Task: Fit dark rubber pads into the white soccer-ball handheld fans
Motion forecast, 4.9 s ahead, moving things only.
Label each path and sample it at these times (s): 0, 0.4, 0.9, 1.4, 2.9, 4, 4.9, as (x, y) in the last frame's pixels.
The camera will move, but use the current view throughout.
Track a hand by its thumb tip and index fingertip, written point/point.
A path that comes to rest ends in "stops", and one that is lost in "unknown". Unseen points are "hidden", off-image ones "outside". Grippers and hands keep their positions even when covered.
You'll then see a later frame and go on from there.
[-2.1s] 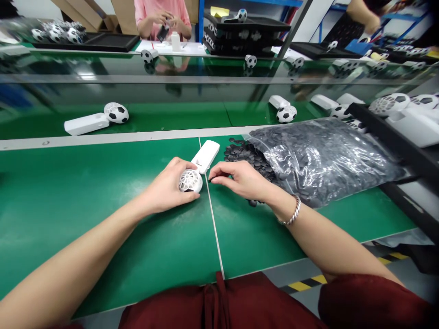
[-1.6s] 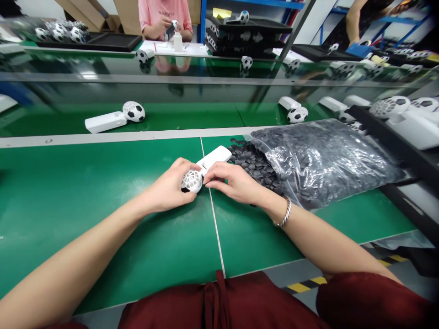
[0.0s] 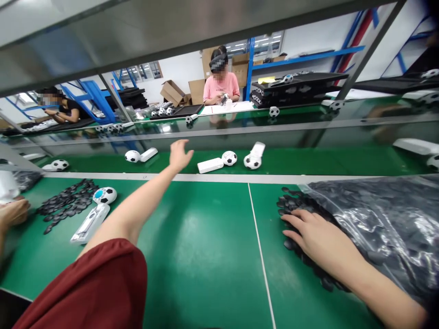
white soccer-ball handheld fan: (140, 155) (150, 154) (156, 159) (188, 225) (242, 236) (254, 238) (245, 233)
left hand: (194, 151)/(189, 142) (154, 158)/(146, 150) (159, 163)/(150, 161) (188, 240)/(189, 223) (248, 248)/(242, 211) (250, 248)/(248, 215) (252, 262)/(252, 217)
right hand: (287, 228)/(283, 218) (285, 225)/(281, 219) (288, 229)/(281, 218) (296, 246)/(291, 240) (270, 243)/(264, 240) (275, 226)/(273, 216) (263, 250)/(264, 250)

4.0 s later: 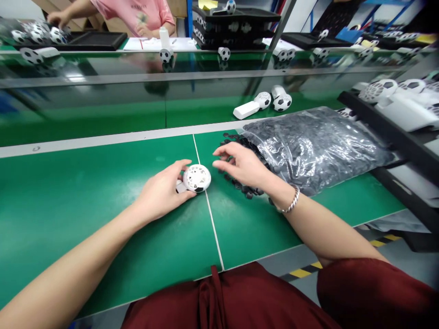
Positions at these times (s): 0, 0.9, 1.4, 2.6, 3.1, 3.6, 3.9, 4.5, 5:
left hand: (195, 191)/(192, 164) (197, 201)/(196, 165) (201, 193)/(198, 167) (193, 201)/(203, 175) (205, 198)/(205, 176) (200, 196)/(203, 176) (202, 198)/(203, 176) (192, 198)/(196, 176) (189, 198)/(196, 175)
right hand: (215, 166)/(214, 158) (204, 188)/(205, 187) (197, 191)/(196, 172) (228, 172)/(226, 175) (202, 192)/(199, 196) (200, 194)/(199, 192) (212, 165)/(215, 164) (230, 170)/(228, 169) (210, 177)/(205, 177)

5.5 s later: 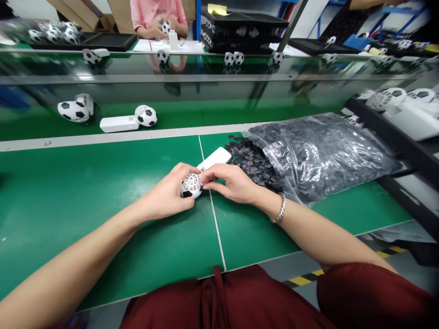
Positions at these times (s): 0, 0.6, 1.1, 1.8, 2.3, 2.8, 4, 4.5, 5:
white soccer-ball handheld fan: (199, 177) (196, 180) (197, 179) (73, 66) (86, 99) stops
white soccer-ball handheld fan: hidden hidden hidden outside outside outside (195, 179) stops
left hand: (191, 197)/(202, 176) (194, 198)/(201, 176) (197, 192)/(203, 179) (111, 101)/(101, 95) (64, 124)/(23, 106) (56, 179)/(32, 162) (199, 190)/(195, 159) (206, 189)/(203, 163) (205, 189)/(202, 163)

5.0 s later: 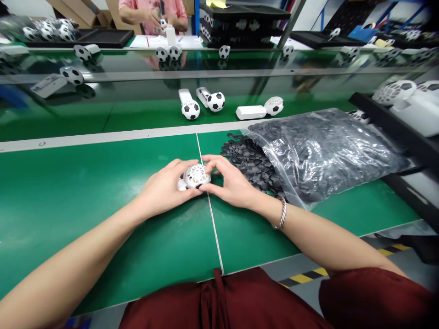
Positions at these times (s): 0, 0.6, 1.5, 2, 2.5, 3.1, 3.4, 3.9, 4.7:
left hand: (202, 190)/(199, 163) (191, 187)/(198, 164) (191, 191)/(200, 166) (207, 191)/(199, 167) (208, 192)/(199, 167) (204, 193)/(201, 170) (203, 198)/(204, 166) (198, 196)/(208, 174) (207, 199)/(209, 174)
right hand: (201, 188)/(206, 176) (234, 164)/(235, 165) (215, 181)/(208, 186) (205, 187)/(204, 186) (207, 188)/(209, 189) (210, 178)/(209, 168) (236, 166)/(237, 168) (230, 174)/(233, 174) (210, 190)/(205, 194)

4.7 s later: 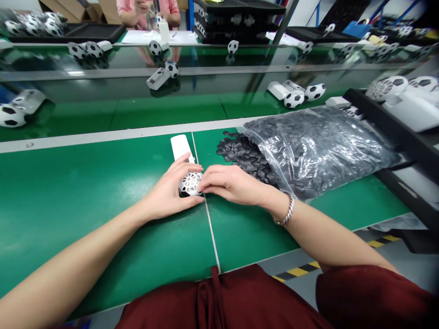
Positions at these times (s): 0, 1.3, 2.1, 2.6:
left hand: (202, 198)/(204, 174) (197, 196)/(199, 175) (190, 198)/(195, 176) (195, 196)/(198, 178)
right hand: (205, 189)/(201, 193) (228, 181)/(227, 180) (205, 185)/(204, 185) (196, 192)/(199, 192)

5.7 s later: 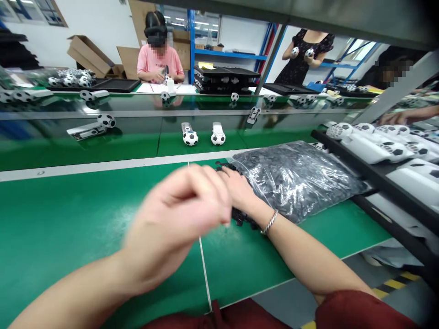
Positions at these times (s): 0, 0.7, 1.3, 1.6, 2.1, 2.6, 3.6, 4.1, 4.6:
white soccer-ball handheld fan: hidden hidden hidden hidden (8, 150) (8, 150) hidden hidden (118, 159)
pile of dark rubber pads: (237, 194) (235, 188) (229, 186) (234, 183) (225, 190) stops
left hand: (224, 208)/(223, 216) (238, 211)/(240, 208) (266, 221)/(259, 223) (243, 202)/(241, 203) (202, 213)/(204, 204) (202, 215)/(203, 206) unknown
right hand: (215, 181)/(217, 173) (232, 156)/(229, 155) (276, 134)/(256, 131) (262, 137)/(248, 141) (215, 202)/(210, 193) (209, 195)/(206, 191) (204, 188)/(202, 188) (199, 196)/(192, 193) (203, 184)/(200, 186)

